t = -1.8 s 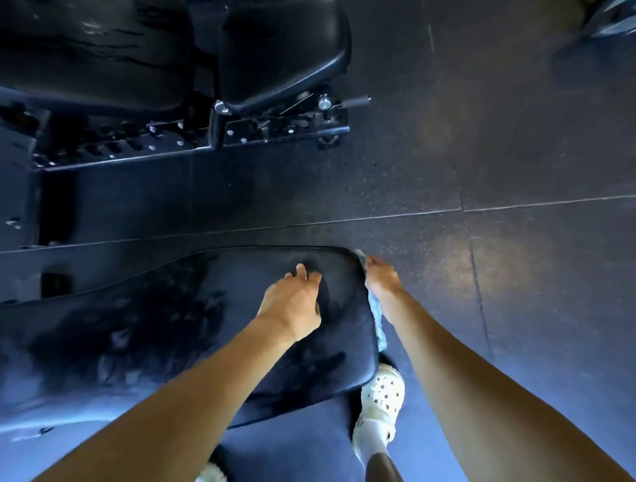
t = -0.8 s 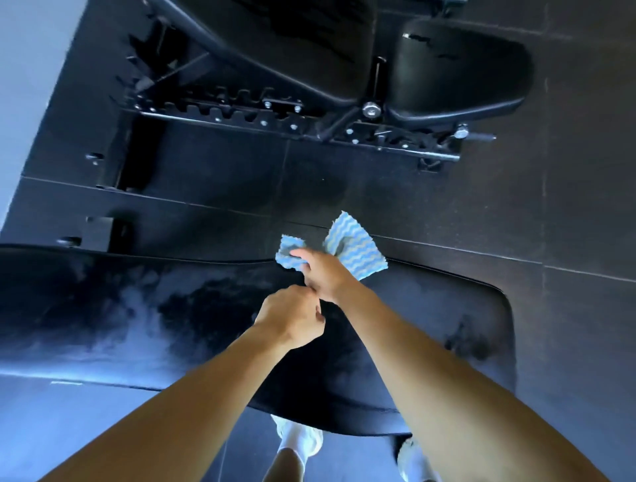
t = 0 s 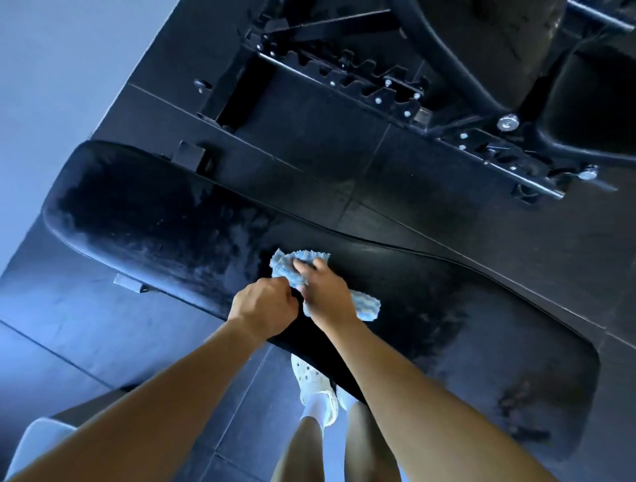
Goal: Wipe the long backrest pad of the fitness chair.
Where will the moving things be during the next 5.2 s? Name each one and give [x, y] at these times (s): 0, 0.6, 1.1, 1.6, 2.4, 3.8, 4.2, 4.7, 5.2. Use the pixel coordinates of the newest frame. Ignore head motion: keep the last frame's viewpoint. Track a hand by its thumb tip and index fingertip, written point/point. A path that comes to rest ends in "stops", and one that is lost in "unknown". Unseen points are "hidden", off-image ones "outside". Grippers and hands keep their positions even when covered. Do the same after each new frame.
blue and white cleaning cloth: [318, 281] [307, 278] [285, 260] [117, 174] [138, 165] [252, 203] [325, 237] [278, 23] hidden
left hand: [288, 292]/[284, 296] [284, 287]/[284, 292] [219, 259]/[222, 262] [79, 220]/[83, 227] [80, 188]/[78, 170] [190, 192]/[192, 177] [252, 193]/[255, 180] outside unknown
right hand: [311, 287]/[299, 265] [308, 285]/[310, 249] [285, 246]/[298, 219] [103, 196]/[119, 166] [126, 148]/[133, 150] [232, 176]/[237, 194] [311, 195]/[316, 211] outside unknown

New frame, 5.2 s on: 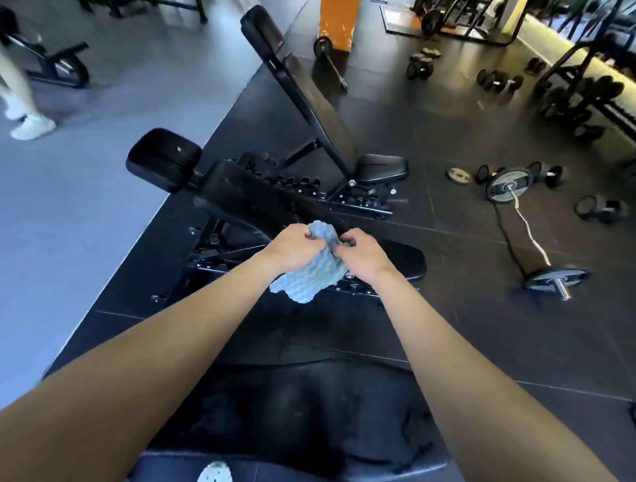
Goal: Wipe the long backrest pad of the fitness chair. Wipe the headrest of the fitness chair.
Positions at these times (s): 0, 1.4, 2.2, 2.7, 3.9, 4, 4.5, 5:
blue and white cleaning cloth: [315, 266] [454, 216] [386, 152] [304, 136] [204, 130] [201, 134] [193, 144] [184, 162]
left hand: [326, 245]/[314, 247] [439, 195]/[440, 201] [372, 136]/[366, 147] [285, 118]/[290, 123] [193, 123]/[195, 118] [175, 130]/[176, 125] [128, 154]/[131, 156] [130, 156]/[132, 157]
right hand: [340, 249]/[343, 244] [459, 203]/[462, 208] [386, 143]/[387, 141] [299, 114]/[299, 119] [200, 125]/[201, 123] [205, 128]/[203, 122] [199, 145]/[196, 142] [192, 166]/[187, 165]

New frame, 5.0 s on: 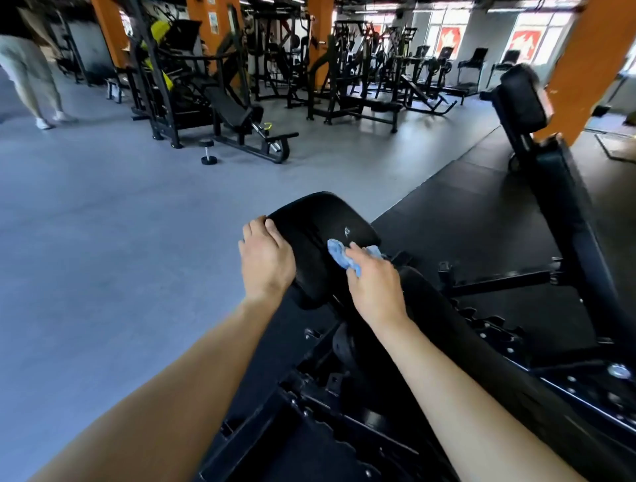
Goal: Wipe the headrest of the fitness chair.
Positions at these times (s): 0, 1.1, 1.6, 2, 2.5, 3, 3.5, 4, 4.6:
blue and white cleaning cloth: [350, 256] [358, 262] [364, 251] [369, 245] [343, 234] [314, 229] [304, 234] [297, 235] [296, 252]
left hand: [266, 223]/[271, 225] [268, 224]/[272, 223] [264, 226]/[268, 219] [263, 226]/[268, 220] [264, 227]/[267, 217] [260, 227]/[267, 218] [253, 230]/[264, 219] [239, 219]/[271, 224] [239, 227]/[265, 223]
right hand: [361, 268]/[353, 264] [341, 264]/[336, 249] [336, 249]/[334, 230] [342, 236]/[342, 219] [314, 227]/[314, 210] [282, 231]/[282, 208] [276, 243]/[275, 216] [273, 257]/[263, 225] [280, 293]/[264, 273]

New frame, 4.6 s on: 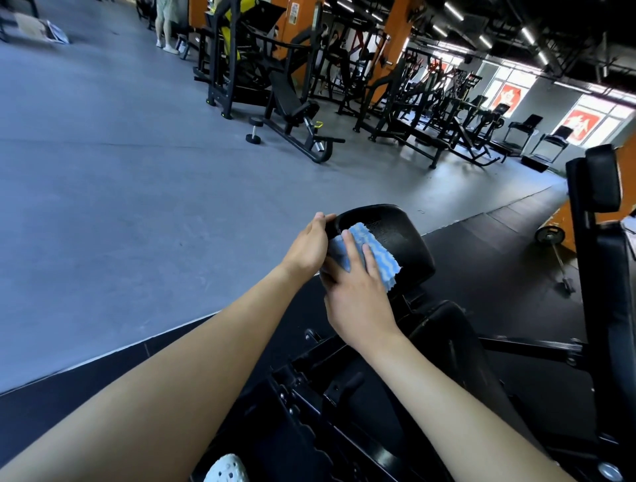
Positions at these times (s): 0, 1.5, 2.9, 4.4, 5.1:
blue and white cleaning cloth: [365, 254] [403, 233] [374, 205] [382, 199] [413, 229]
left hand: [321, 214]/[340, 217] [342, 206]/[340, 225] [343, 208]/[337, 227] [371, 208]/[365, 212] [369, 205]/[360, 214]
right hand: [338, 288]/[326, 264] [388, 236]/[386, 215] [380, 206]/[370, 204] [394, 195]/[388, 210] [424, 225]/[412, 232]

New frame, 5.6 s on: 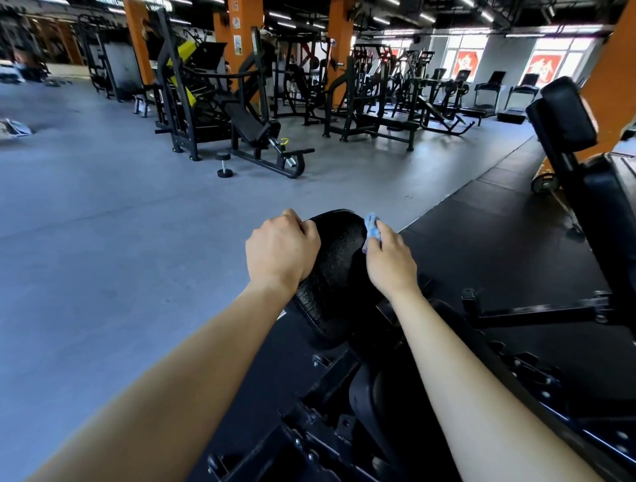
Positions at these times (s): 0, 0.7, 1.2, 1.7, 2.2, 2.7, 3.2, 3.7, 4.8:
blue and white cleaning cloth: [372, 229] [346, 264] [338, 211] [373, 220] [398, 246] [384, 285] [374, 303] [338, 349] [270, 394]
left hand: [301, 221]/[297, 236] [301, 222]/[299, 237] [300, 222]/[302, 232] [299, 223]/[301, 232] [300, 223]/[300, 232] [292, 225]/[297, 236] [283, 252]/[273, 240] [290, 275]/[265, 253] [273, 359]/[265, 369]
right hand: [372, 240]/[375, 225] [347, 269]/[343, 253] [344, 218]/[337, 203] [372, 201]/[366, 212] [398, 245]/[392, 249] [398, 276]/[393, 274] [373, 304]/[370, 301] [346, 346]/[337, 335] [287, 337]/[253, 345]

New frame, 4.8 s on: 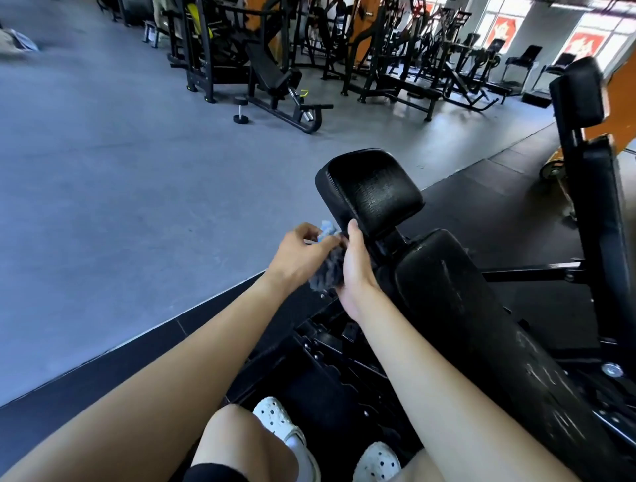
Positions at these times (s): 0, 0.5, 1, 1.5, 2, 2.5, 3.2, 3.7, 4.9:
blue and white cleaning cloth: [329, 258] [337, 219] [329, 195] [326, 192] [344, 231] [353, 248] [306, 171] [314, 182] [438, 312]
left hand: [336, 233]/[326, 243] [315, 236]/[311, 236] [332, 211]/[340, 208] [320, 202]/[326, 197] [330, 206]/[344, 207] [322, 220]/[346, 226] [304, 181]/[309, 181] [309, 192]/[315, 190] [438, 285]/[457, 258]
right hand: [346, 221]/[317, 229] [352, 238]/[348, 214] [345, 230]/[333, 211] [342, 216]/[339, 216] [359, 251]/[356, 249] [371, 253]/[365, 249] [319, 194]/[315, 180] [327, 207]/[325, 214] [472, 331]/[476, 279]

